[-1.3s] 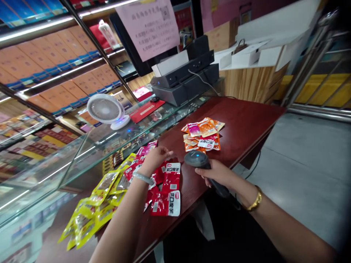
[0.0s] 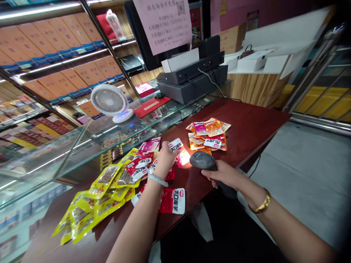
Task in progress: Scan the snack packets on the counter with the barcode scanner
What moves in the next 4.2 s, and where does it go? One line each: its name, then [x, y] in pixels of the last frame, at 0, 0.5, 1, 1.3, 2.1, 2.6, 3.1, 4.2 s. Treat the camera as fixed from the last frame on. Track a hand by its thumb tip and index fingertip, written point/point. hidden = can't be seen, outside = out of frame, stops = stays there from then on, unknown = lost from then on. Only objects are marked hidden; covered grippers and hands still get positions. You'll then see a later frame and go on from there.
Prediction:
handheld barcode scanner: [206, 164] [208, 162] [209, 162] [208, 163] [210, 171] [208, 189] [224, 167] [200, 176]
red and white snack packet: [179, 153] [192, 140] [202, 129] [205, 128] [205, 128] [205, 128] [205, 128] hidden
red and white snack packet: [172, 201] [172, 201] [172, 201] [172, 201] [175, 187] [181, 173] [200, 130] [204, 121]
right hand: [200, 172]/[208, 177] [202, 168]/[207, 174] [201, 168]/[206, 171] [203, 169]/[208, 173] [205, 183]/[210, 183] [206, 208]/[210, 202] [217, 177]/[219, 175] [193, 188]/[198, 186]

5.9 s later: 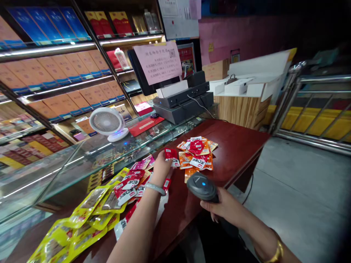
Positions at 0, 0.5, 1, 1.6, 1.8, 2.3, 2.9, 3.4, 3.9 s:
handheld barcode scanner: [206, 191] [207, 189] [206, 188] [164, 162] [155, 156] [163, 146] [165, 151] stops
red and white snack packet: [172, 157] [174, 158] [186, 155] hidden hidden hidden hidden hidden hidden
pink snack packet: [143, 164] [143, 164] [143, 164] [143, 164] [145, 165] [141, 157] [150, 157] hidden hidden
left hand: [174, 159]/[169, 151] [176, 162]/[168, 152] [189, 163]/[188, 160] [145, 166]/[144, 162] [148, 169]/[143, 164] [141, 156]/[139, 154] [154, 162]/[152, 156] [169, 161]/[169, 156] [156, 163]/[157, 157]
right hand: [199, 202]/[202, 200] [199, 200]/[203, 198] [199, 198]/[205, 199] [158, 173]/[166, 170] [149, 165]/[159, 164] [158, 150]/[163, 154] [159, 158]/[167, 159] [161, 158]/[169, 161] [161, 159]/[170, 161]

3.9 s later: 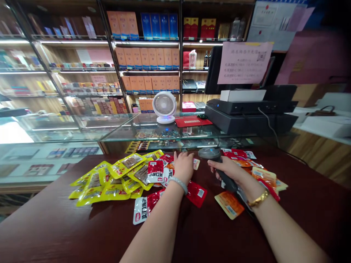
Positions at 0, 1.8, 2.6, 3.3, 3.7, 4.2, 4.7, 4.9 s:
handheld barcode scanner: [213, 157] [217, 157] [215, 159] [213, 160] [213, 162] [211, 165] stops
pink snack packet: [194, 163] [209, 174] [209, 174] [209, 174] [209, 174] [209, 174] hidden hidden
red and white snack packet: [196, 194] [196, 194] [194, 172] [193, 156] hidden hidden hidden hidden
red and white snack packet: hidden hidden hidden hidden [185, 180] [190, 168] [193, 163] [195, 160]
left hand: [193, 161]/[194, 155] [202, 177]/[202, 171] [197, 178]/[186, 164] [197, 163]/[189, 154] [189, 171]/[182, 164] [187, 158]/[184, 157] unknown

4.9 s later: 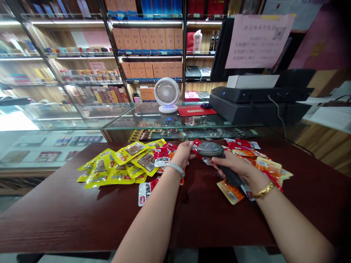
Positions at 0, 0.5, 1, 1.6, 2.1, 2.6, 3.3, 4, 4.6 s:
handheld barcode scanner: [214, 153] [214, 153] [214, 153] [214, 154] [222, 148] [219, 150] stops
red and white snack packet: [198, 148] [215, 168] stops
orange snack packet: hidden hidden [190, 153] [198, 162] [196, 148] hidden hidden hidden hidden
red and white snack packet: [162, 156] [162, 156] [162, 156] [162, 156] [162, 156] [176, 149] [192, 141] [203, 147] hidden
left hand: [197, 144]/[200, 146] [184, 158]/[177, 151] [188, 143]/[187, 140] [195, 144]/[196, 145] [189, 141]/[188, 138] [183, 146]/[176, 142] [190, 152]/[182, 135] [208, 158]/[201, 142] [209, 157]/[212, 148]
right hand: [211, 160]/[214, 163] [210, 160]/[213, 163] [211, 160]/[214, 164] [210, 159]/[214, 165] [220, 153]/[218, 157] [217, 156]/[216, 159] [212, 156]/[214, 162] [214, 154]/[216, 160] [215, 151]/[214, 157]

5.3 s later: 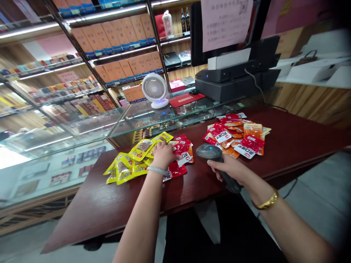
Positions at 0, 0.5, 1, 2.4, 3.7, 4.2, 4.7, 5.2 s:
handheld barcode scanner: [213, 156] [209, 156] [218, 154] [229, 155] [227, 159] [238, 153] [234, 156] [227, 155]
red and white snack packet: [180, 143] [182, 143] [193, 142] [221, 127] [221, 127] hidden hidden hidden
red and white snack packet: [183, 156] [183, 156] [183, 156] [209, 145] [216, 136] stops
orange snack packet: hidden hidden hidden hidden [202, 151] [216, 130] [222, 128] [222, 128]
red and white snack packet: hidden hidden hidden [187, 138] [187, 138] [187, 138] [194, 146] [202, 154]
left hand: [179, 154]/[172, 148] [182, 147]/[180, 143] [193, 147]/[193, 141] [201, 150]/[195, 145] [198, 159]/[191, 151] [213, 136]/[208, 133] [198, 143]/[190, 134] [202, 153]/[192, 150]
right hand: [206, 161]/[213, 166] [201, 162]/[205, 164] [210, 160]/[211, 160] [222, 159]/[223, 161] [220, 164]/[222, 165] [231, 157]/[232, 160] [227, 161]/[227, 162] [221, 160]/[224, 163]

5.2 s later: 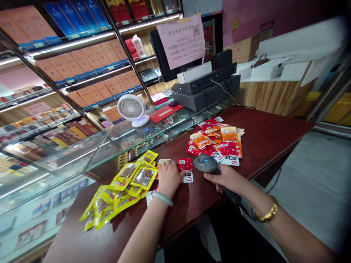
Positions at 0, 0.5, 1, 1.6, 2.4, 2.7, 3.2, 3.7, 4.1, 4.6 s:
handheld barcode scanner: [209, 167] [209, 169] [215, 166] [213, 170] [208, 170] [212, 169] [217, 169] [208, 177] [196, 184] [200, 190]
red and white snack packet: [185, 170] [189, 172] [193, 144] [202, 139] [202, 139] [202, 139] hidden hidden hidden hidden
orange snack packet: [163, 164] [163, 164] [163, 164] [177, 164] [186, 164] [187, 159] [207, 135] stops
red and white snack packet: [150, 197] [150, 197] [150, 197] [150, 197] [150, 197] [150, 197] [150, 197] [150, 197] [167, 196] [174, 190]
left hand: [187, 168]/[177, 167] [188, 172]/[183, 169] [190, 146]/[186, 145] [175, 162]/[168, 155] [185, 171]/[178, 165] [184, 159]/[180, 156] [206, 138]/[201, 132] [167, 177]/[163, 174] [167, 197]/[157, 194] [171, 193]/[168, 188]
right hand: [204, 175]/[209, 175] [203, 177]/[207, 177] [210, 174]/[212, 173] [207, 179]/[211, 179] [201, 179]/[206, 179] [206, 177]/[210, 177] [210, 176]/[212, 175] [201, 188]/[204, 185] [191, 199]/[194, 196] [195, 206]/[197, 201]

